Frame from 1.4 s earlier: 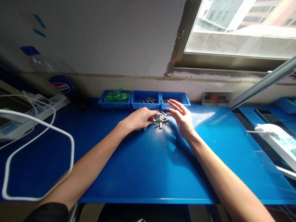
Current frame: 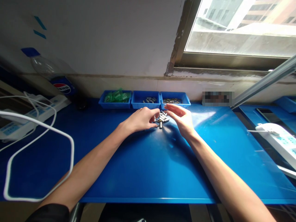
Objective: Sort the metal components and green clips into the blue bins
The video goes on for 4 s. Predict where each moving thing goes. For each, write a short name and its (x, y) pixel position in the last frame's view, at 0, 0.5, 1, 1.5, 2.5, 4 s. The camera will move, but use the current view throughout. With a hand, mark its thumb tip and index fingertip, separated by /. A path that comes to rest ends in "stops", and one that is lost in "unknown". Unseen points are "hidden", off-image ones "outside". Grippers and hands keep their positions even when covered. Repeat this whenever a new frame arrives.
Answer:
thin dark nail: (157, 126) (157, 119) (158, 113) hidden hidden hidden
left hand: (156, 125)/(156, 121) (152, 124)/(157, 122) (156, 116)/(158, 112) (155, 115)/(157, 112) (153, 122)/(156, 121) (157, 122)/(156, 123)

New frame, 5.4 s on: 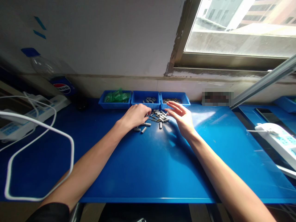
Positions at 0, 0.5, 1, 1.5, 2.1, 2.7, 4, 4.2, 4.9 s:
left hand: (147, 117)/(148, 117) (144, 117)/(149, 118) (148, 117)/(154, 114) (151, 118)/(156, 114) (149, 116)/(154, 115) (150, 116)/(153, 116) (152, 117)/(156, 118) (151, 117)/(154, 118) (156, 112)/(159, 111)
right hand: (169, 110)/(169, 102) (167, 111)/(167, 106) (162, 115)/(162, 111) (158, 121)/(156, 117) (166, 110)/(167, 102) (166, 112)/(165, 107) (168, 110)/(169, 102) (167, 111)/(167, 105) (165, 113)/(164, 109)

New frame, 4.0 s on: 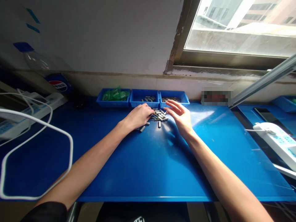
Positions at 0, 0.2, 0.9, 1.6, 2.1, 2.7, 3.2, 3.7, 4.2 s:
left hand: (150, 115)/(155, 117) (150, 116)/(153, 117) (155, 111)/(158, 109) (158, 112)/(158, 111) (148, 116)/(154, 115) (155, 109)/(155, 106) (156, 113)/(157, 109) (150, 116)/(155, 115) (152, 111)/(156, 111)
right hand: (167, 109)/(168, 101) (166, 110)/(166, 103) (164, 112)/(163, 108) (163, 112)/(162, 110) (166, 110)/(167, 104) (164, 111)/(164, 107) (162, 113)/(161, 110) (169, 108)/(169, 101) (168, 109)/(167, 104)

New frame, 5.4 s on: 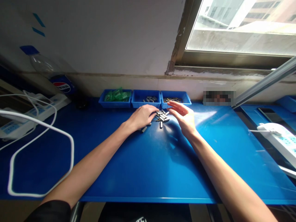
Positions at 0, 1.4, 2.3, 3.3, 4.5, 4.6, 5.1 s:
left hand: (156, 114)/(160, 113) (155, 118)/(158, 120) (152, 118)/(152, 121) (154, 111)/(156, 108) (151, 116)/(153, 118) (151, 116)/(154, 116) (162, 114)/(159, 111)
right hand: (169, 109)/(169, 103) (168, 111)/(168, 105) (168, 111)/(168, 106) (168, 111)/(167, 107) (167, 111)/(166, 106) (167, 111)/(166, 108) (162, 116)/(161, 111)

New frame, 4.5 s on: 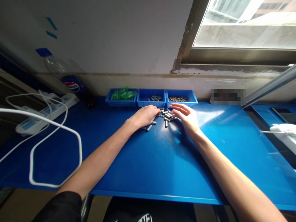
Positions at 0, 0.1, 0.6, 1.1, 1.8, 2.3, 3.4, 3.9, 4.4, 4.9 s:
pile of small metal cylinders: (167, 115) (167, 115) (167, 115) (167, 115) (167, 115) (167, 115) (164, 119) (154, 118) stops
left hand: (156, 115)/(158, 117) (156, 114)/(159, 115) (167, 112)/(164, 110) (165, 110)/(164, 111) (162, 118)/(165, 117) (161, 114)/(162, 114) (161, 126)/(162, 114) (149, 111)/(149, 112) (141, 113)/(146, 112) (157, 107)/(154, 104)
right hand: (173, 110)/(172, 105) (173, 110)/(172, 106) (168, 115)/(167, 110) (171, 110)/(171, 108) (175, 109)/(175, 102) (175, 109)/(174, 105) (168, 114)/(170, 111) (167, 113)/(164, 112) (166, 115)/(164, 115) (160, 105)/(159, 105)

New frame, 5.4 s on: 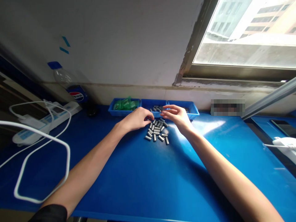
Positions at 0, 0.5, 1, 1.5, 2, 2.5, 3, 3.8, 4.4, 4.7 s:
left hand: (151, 121)/(155, 121) (147, 121)/(151, 123) (152, 122)/(155, 121) (157, 125)/(162, 124) (162, 122)/(160, 115) (152, 144)/(151, 135) (158, 133)/(153, 128) (159, 123)/(158, 124) (164, 135)/(165, 135) (165, 122)/(161, 119)
right hand: (162, 112)/(163, 109) (166, 114)/(165, 113) (165, 118)/(165, 117) (167, 122)/(165, 122) (162, 117)/(161, 117) (165, 144)/(171, 137) (168, 128)/(165, 124) (165, 116)/(163, 110) (170, 111)/(169, 108) (169, 112)/(168, 111)

